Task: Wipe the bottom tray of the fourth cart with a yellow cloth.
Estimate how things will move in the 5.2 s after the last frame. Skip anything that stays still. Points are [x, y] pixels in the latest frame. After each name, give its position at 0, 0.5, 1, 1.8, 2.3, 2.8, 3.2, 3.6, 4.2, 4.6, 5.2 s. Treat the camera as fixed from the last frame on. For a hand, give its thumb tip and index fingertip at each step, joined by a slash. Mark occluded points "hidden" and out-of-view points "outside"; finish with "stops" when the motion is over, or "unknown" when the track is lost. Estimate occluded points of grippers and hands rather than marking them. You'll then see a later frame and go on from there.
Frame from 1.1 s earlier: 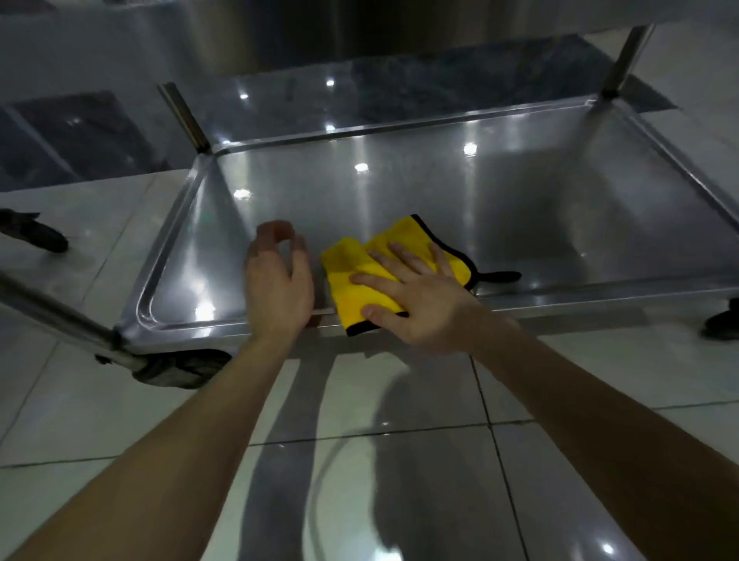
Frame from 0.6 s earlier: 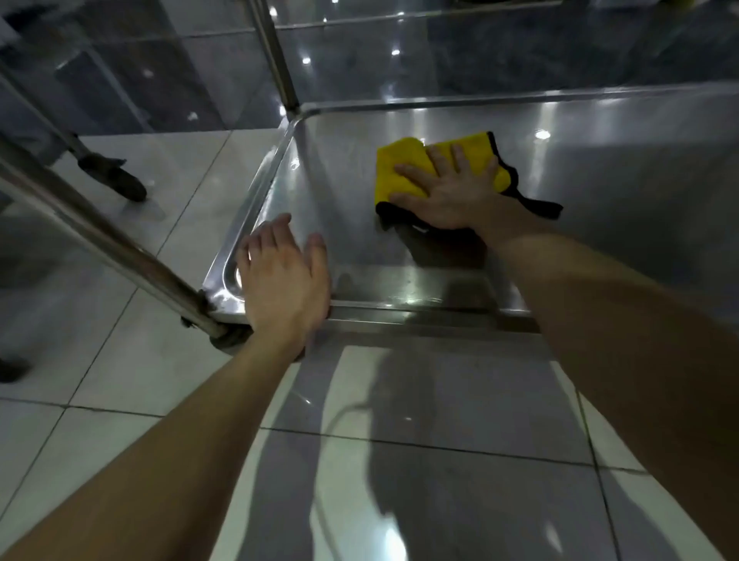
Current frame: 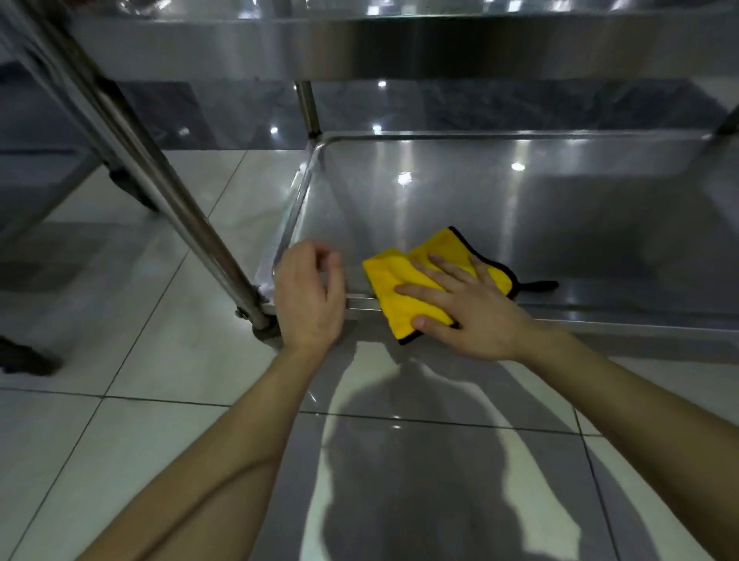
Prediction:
yellow cloth with black trim: [434, 280] [355, 278] [315, 210] [367, 288] [461, 305] [426, 323] [318, 315] [213, 316] hidden hidden hidden
left hand: [329, 254]/[330, 260] [199, 239]/[216, 251] [199, 244]/[211, 256] [208, 242]/[217, 247] [426, 314]/[422, 338] [394, 318]/[399, 304] [283, 317]/[272, 276] [153, 301]/[136, 287] unknown
right hand: [418, 319]/[401, 285] [326, 319]/[308, 276] [264, 226]/[279, 197] [379, 331]/[340, 303] [452, 339]/[433, 288] [420, 282]/[412, 242] [351, 275]/[344, 259] [249, 264]/[259, 276] unknown

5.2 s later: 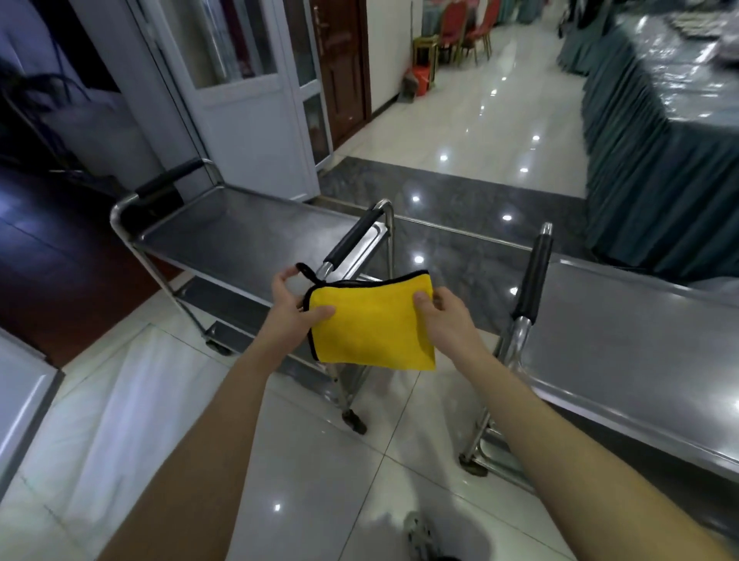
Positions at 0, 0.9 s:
yellow cloth with black trim: [372, 323] [351, 246]
left hand: [331, 307]/[303, 274] [335, 241]/[340, 234]
right hand: [418, 290]/[420, 303] [376, 253]/[367, 246]

